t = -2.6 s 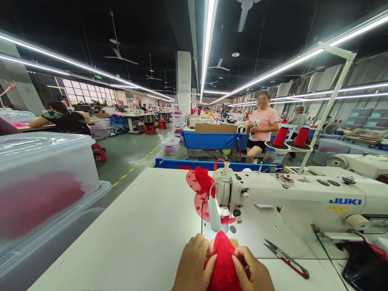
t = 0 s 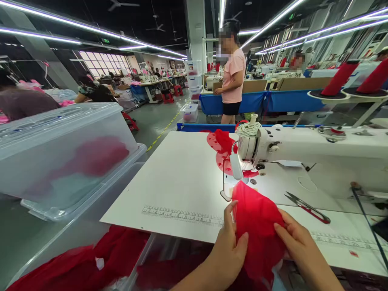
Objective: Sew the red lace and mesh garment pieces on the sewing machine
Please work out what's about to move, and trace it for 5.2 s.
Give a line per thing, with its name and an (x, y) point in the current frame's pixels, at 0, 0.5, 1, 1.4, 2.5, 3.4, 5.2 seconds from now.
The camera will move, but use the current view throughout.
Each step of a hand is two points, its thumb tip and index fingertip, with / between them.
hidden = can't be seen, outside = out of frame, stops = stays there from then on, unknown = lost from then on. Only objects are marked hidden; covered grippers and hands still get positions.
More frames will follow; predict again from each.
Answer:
red lace and mesh garment piece: (257, 229) (245, 232) (258, 211) (257, 225) (258, 224) (255, 224) (247, 205)
left hand: (250, 233)/(240, 207) (252, 204)/(243, 218) (245, 204)/(250, 199) (240, 202)/(243, 205) (243, 203)/(248, 200) (236, 190)/(225, 187) (236, 194)/(233, 200)
right hand: (271, 220)/(261, 207) (255, 228)/(248, 222) unknown

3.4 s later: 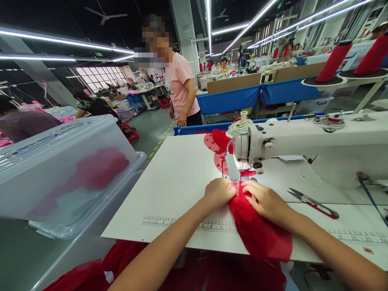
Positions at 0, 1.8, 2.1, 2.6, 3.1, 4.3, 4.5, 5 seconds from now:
red lace and mesh garment piece: (258, 226) (249, 206) (257, 219) (256, 216) (256, 220) stops
left hand: (236, 191)/(224, 189) (237, 195)/(234, 201) (234, 192)/(235, 200) (239, 196)/(236, 201) (235, 194)/(235, 199) (234, 190)/(238, 189) stops

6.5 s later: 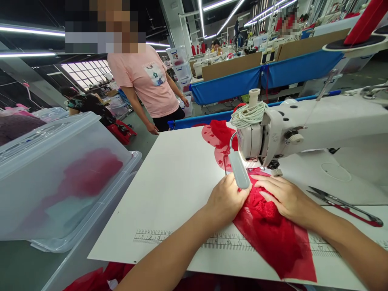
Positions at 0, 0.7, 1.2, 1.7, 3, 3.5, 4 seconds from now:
red lace and mesh garment piece: (273, 225) (276, 228) (276, 228) (275, 219) (266, 214) (276, 220) hidden
left hand: (243, 187)/(243, 194) (272, 228)/(250, 196) (267, 222)/(252, 189) (262, 211)/(250, 185) (253, 220)/(253, 221) (272, 255)/(266, 231) (96, 210)/(89, 186)
right hand: (263, 190)/(252, 189) (277, 198)/(254, 192) (281, 197)/(254, 190) (280, 189)/(254, 185) (302, 239)/(265, 211) unknown

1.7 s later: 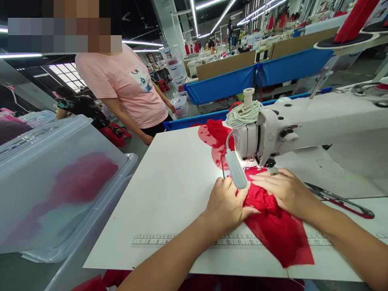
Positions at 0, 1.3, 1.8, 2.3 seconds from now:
red lace and mesh garment piece: (273, 217) (264, 212) (275, 218) hidden
left hand: (260, 210)/(247, 183) (252, 219)/(251, 220) (271, 253)/(265, 229) (89, 217)/(80, 193)
right hand: (278, 187)/(252, 184) (300, 235)/(263, 209) unknown

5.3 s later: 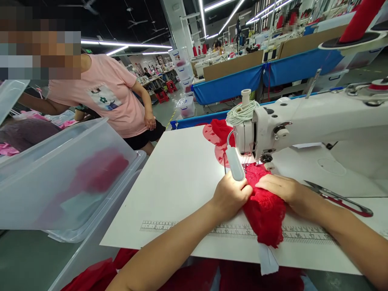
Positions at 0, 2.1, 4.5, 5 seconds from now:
red lace and mesh garment piece: (264, 206) (260, 207) (267, 182) (270, 180)
left hand: (243, 183)/(241, 194) (238, 186)/(249, 181) (245, 184)/(240, 180) (256, 186)/(244, 185)

